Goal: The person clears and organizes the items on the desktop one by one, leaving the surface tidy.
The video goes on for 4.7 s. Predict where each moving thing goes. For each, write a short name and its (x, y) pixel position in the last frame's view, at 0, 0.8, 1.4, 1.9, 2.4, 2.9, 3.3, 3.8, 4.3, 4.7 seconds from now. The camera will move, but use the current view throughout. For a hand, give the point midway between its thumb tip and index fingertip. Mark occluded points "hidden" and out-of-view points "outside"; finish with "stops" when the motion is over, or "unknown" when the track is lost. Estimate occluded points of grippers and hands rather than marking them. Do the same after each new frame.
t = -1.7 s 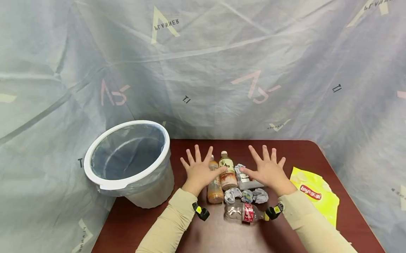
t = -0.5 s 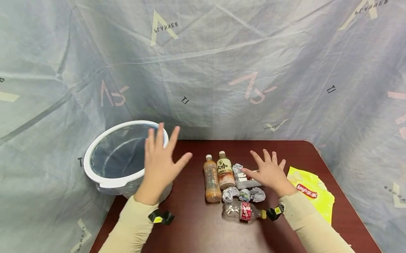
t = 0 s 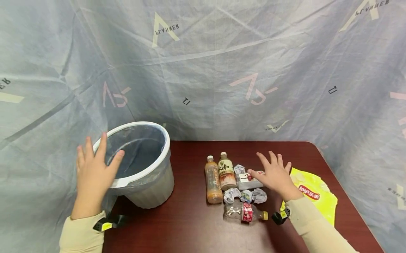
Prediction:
white trash bin with plastic liner: (132, 164) (141, 163) (158, 160) (167, 159) stops
yellow Lay's chip bag: (312, 198) (312, 198) (312, 198) (312, 198) (312, 198) (304, 197) (301, 196) (299, 183) (290, 158) (270, 139)
left hand: (113, 142) (113, 149) (133, 145) (143, 143) (144, 142) (144, 142) (143, 142) (142, 141) (134, 143) (134, 145)
right hand: (254, 162) (264, 166) (278, 168) (310, 173) (331, 188) (326, 200) (322, 198) (321, 179) (311, 151) (292, 130)

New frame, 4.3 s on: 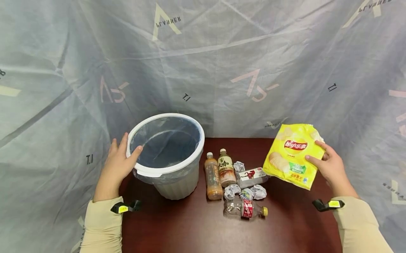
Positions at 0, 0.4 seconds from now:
yellow Lay's chip bag: (294, 155) (275, 135)
right hand: (312, 148) (294, 127)

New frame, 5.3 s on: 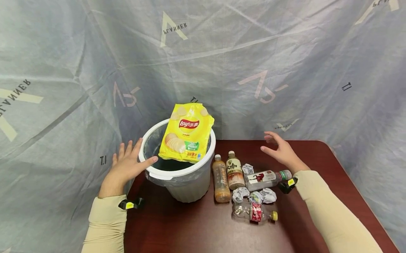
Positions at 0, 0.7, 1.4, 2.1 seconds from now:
clear bottle with white and red label: (266, 180) (266, 180) (266, 178) (261, 142)
right hand: (263, 140) (268, 173) (271, 179) (266, 143)

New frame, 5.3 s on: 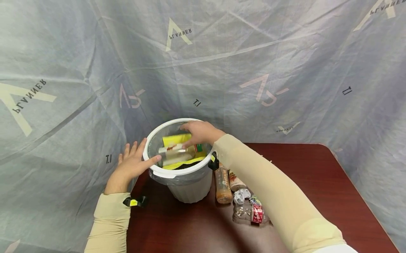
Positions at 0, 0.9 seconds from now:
right hand: (181, 138) (221, 116)

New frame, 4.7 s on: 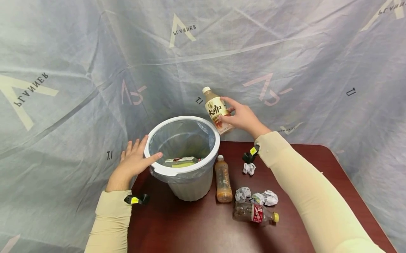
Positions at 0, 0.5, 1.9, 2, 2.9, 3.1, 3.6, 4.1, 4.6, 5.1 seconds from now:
milk tea bottle with cream label: (217, 111) (202, 111) (190, 159) stops
orange drink bottle with white cap: (223, 180) (223, 180) (223, 180) (223, 180) (223, 180) (223, 180) (223, 180) (223, 180) (228, 168) (232, 150)
right hand: (220, 107) (204, 108) (202, 125) (206, 122) (231, 132) (231, 141) (227, 161) (222, 169) (228, 157) (232, 140)

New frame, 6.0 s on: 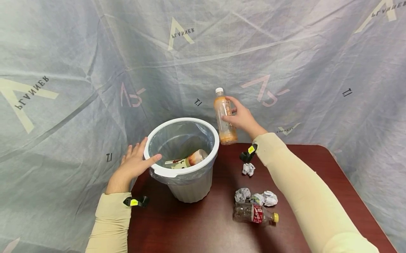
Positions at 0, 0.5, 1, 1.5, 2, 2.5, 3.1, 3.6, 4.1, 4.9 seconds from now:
orange drink bottle with white cap: (225, 117) (218, 105) (203, 106) (193, 119) (183, 153) stops
cola bottle with red label and yellow cap: (255, 214) (255, 214) (255, 214) (255, 214) (255, 214) (255, 214) (255, 214) (255, 214) (256, 213) (252, 187)
right hand: (224, 106) (217, 95) (202, 97) (190, 112) (198, 115) (226, 120) (245, 157) (245, 191) (249, 211) (244, 187)

